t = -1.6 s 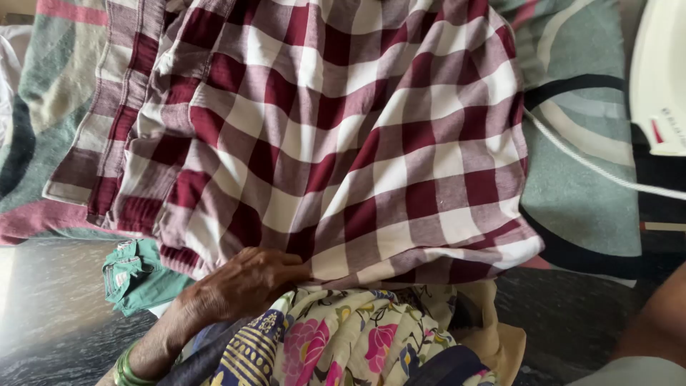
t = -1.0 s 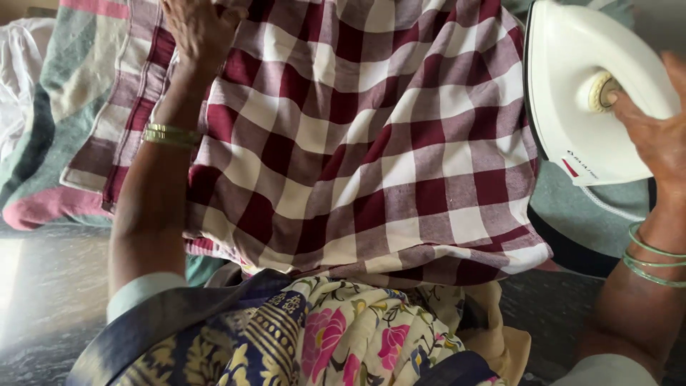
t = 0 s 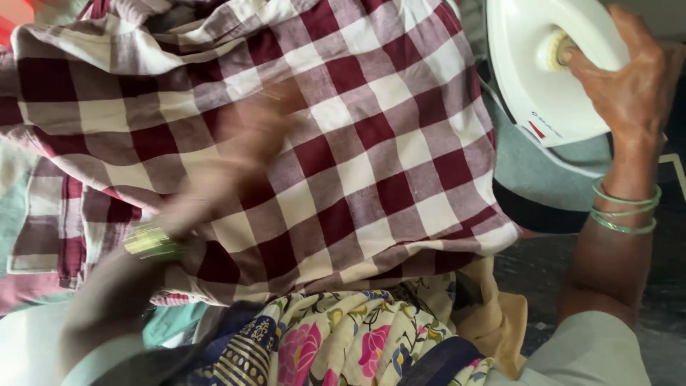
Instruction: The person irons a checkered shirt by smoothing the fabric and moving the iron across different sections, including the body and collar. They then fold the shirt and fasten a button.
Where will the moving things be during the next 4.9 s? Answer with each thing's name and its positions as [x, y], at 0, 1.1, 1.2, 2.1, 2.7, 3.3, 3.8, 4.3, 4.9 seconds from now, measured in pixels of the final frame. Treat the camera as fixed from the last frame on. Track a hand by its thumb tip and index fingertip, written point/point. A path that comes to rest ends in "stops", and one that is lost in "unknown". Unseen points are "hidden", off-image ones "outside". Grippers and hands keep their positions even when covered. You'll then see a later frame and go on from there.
maroon and white checkered shirt: [273, 150] [238, 164] [242, 168] [260, 150] stops
white electric iron: [552, 59] [495, 69] [492, 78] [450, 127] [486, 113] [481, 118] [484, 135] [449, 67] [423, 42]
left hand: [316, 137]/[289, 91] [398, 244]/[415, 230] [332, 242]/[342, 216] [286, 250]/[307, 238] [349, 231]/[338, 223] [398, 92]/[401, 58] [391, 80]/[391, 48] [329, 45]/[326, 16] [325, 44]/[323, 15]
right hand: [574, 60]/[605, 17] [513, 64]/[528, 20] [505, 76]/[528, 29] [454, 118]/[460, 68] [492, 101]/[503, 52] [490, 105]/[499, 58] [490, 126]/[497, 75] [452, 51]/[455, 3] [423, 22]/outside

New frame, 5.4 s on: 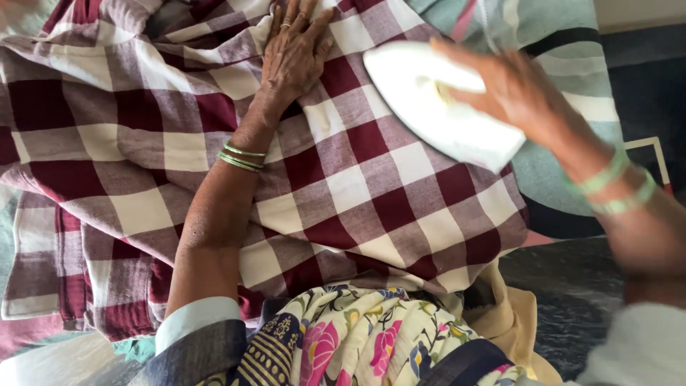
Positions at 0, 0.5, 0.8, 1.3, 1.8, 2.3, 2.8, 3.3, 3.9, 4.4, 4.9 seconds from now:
maroon and white checkered shirt: [268, 150] [268, 150] [268, 150] [268, 150] [268, 150] [268, 150] [268, 150] [268, 150] [242, 169] [237, 158] [237, 158]
white electric iron: [439, 102] [402, 44] [408, 137] [384, 56] [496, 122] [482, 120] [408, 86] [411, 141] [352, 88] [337, 81] [302, 74]
left hand: [329, 39]/[328, 11] [297, 5]/outside [297, 3]/[298, 14] [258, 21]/[282, 19] [360, 63]/[353, 22] [348, 122]/[348, 79] [261, 175]/[247, 128] [247, 179]/[259, 176] [254, 218]/[258, 205] [266, 122]/[267, 114] [219, 130]/[188, 97]
right hand: [445, 90]/[439, 39] [395, 32]/outside [412, 133]/[397, 84] [382, 36]/outside [500, 114]/[502, 68] [488, 112]/[481, 66] [409, 72]/[400, 25] [417, 134]/[404, 87] [353, 77]/[327, 30] [345, 78]/[308, 41] [302, 65]/[264, 34]

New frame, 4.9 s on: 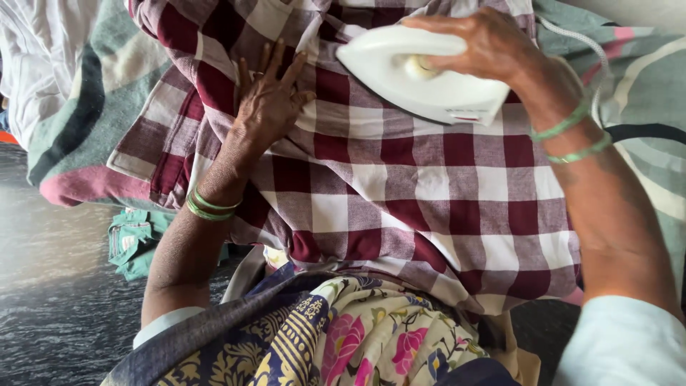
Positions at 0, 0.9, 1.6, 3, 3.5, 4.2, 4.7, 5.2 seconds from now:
maroon and white checkered shirt: [354, 134] [354, 134] [364, 115] [360, 119] [357, 107] [357, 107] [357, 123] [362, 128]
white electric iron: [422, 75] [408, 84] [398, 71] [467, 171] [532, 90] [525, 66] [430, 73] [388, 94]
left hand: [317, 92]/[302, 50] [358, 210]/[371, 197] [391, 192]/[403, 185] [353, 253]/[370, 244] [406, 140]/[409, 97] [358, 88]/[353, 50] [270, 3]/outside outside
right hand: [427, 67]/[408, 25] [410, 79]/[394, 47] [400, 63]/[418, 49] [485, 160]/[466, 132] [539, 91]/[552, 55] [529, 58]/[538, 9] [435, 69]/[420, 20] [393, 87]/[369, 41]

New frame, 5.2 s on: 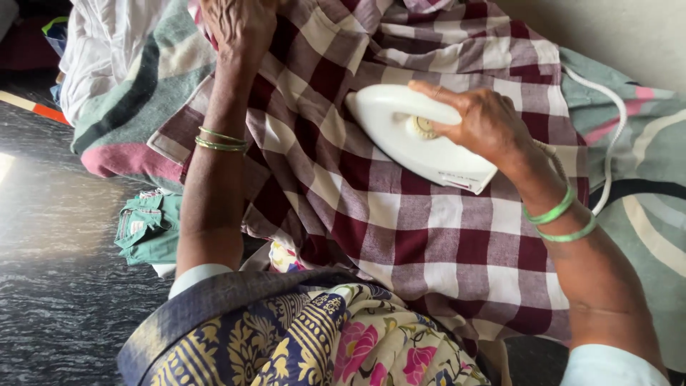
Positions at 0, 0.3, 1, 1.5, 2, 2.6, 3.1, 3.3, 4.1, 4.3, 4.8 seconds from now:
maroon and white checkered shirt: [391, 161] [399, 162] [412, 154] stops
white electric iron: [423, 134] [427, 134] [439, 141] [394, 117] [384, 135] [371, 92] [359, 88] [359, 96] [431, 198] [510, 189] [552, 182]
left hand: [258, 4]/outside [236, 3]/outside [306, 108]/[302, 71] [305, 155]/[271, 83] [304, 193]/[315, 181] [304, 189]/[303, 181] [305, 188]/[299, 183] [300, 186]/[296, 179] [305, 167]/[291, 171] [346, 160]/[324, 164] [426, 123]/[430, 77]
right hand: [429, 128]/[414, 82] [432, 129]/[419, 84] [445, 134]/[430, 92] [394, 109]/[374, 68] [390, 127]/[366, 87] [371, 82]/[349, 37] [360, 77]/[341, 36] [355, 92]/[338, 48] [438, 197]/[419, 159] [530, 185]/[521, 146] [564, 179]/[571, 135]

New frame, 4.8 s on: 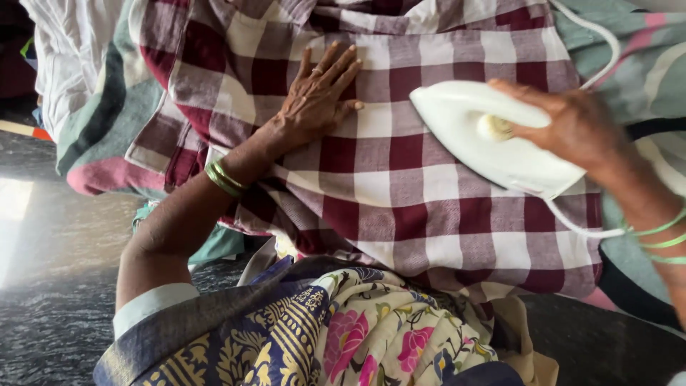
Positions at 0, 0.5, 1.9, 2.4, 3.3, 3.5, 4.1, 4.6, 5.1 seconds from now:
maroon and white checkered shirt: [375, 123] [375, 123] [375, 123] [375, 123] [375, 123] [375, 123] [375, 123] [375, 123] [351, 132]
white electric iron: [495, 134] [481, 98] [653, 117] outside outside outside outside outside outside
left hand: [362, 104]/[356, 60] [346, 91]/[334, 49] [340, 93]/[331, 54] [405, 121]/[408, 82] [402, 127]/[404, 88] [400, 124]/[403, 86] [397, 128]/[400, 89] [396, 126]/[403, 88] outside
right hand: [507, 128]/[501, 83] [470, 94]/[467, 40] [608, 105]/[616, 59] [680, 30]/outside outside outside outside outside unknown

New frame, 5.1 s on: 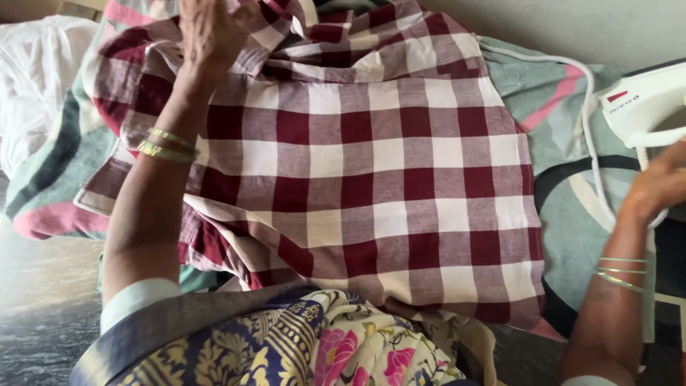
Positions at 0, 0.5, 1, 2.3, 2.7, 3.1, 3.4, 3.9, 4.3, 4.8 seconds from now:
maroon and white checkered shirt: [327, 166] [326, 154] [333, 159] [347, 187] [372, 184] [355, 179] [358, 173] [362, 149] [350, 152] [347, 153]
left hand: [246, 11]/outside [248, 29]/[229, 12] [189, 46]/[193, 30] [152, 280]/[172, 256] [181, 151]/[187, 156] outside [218, 1]/outside outside outside outside/[161, 0]

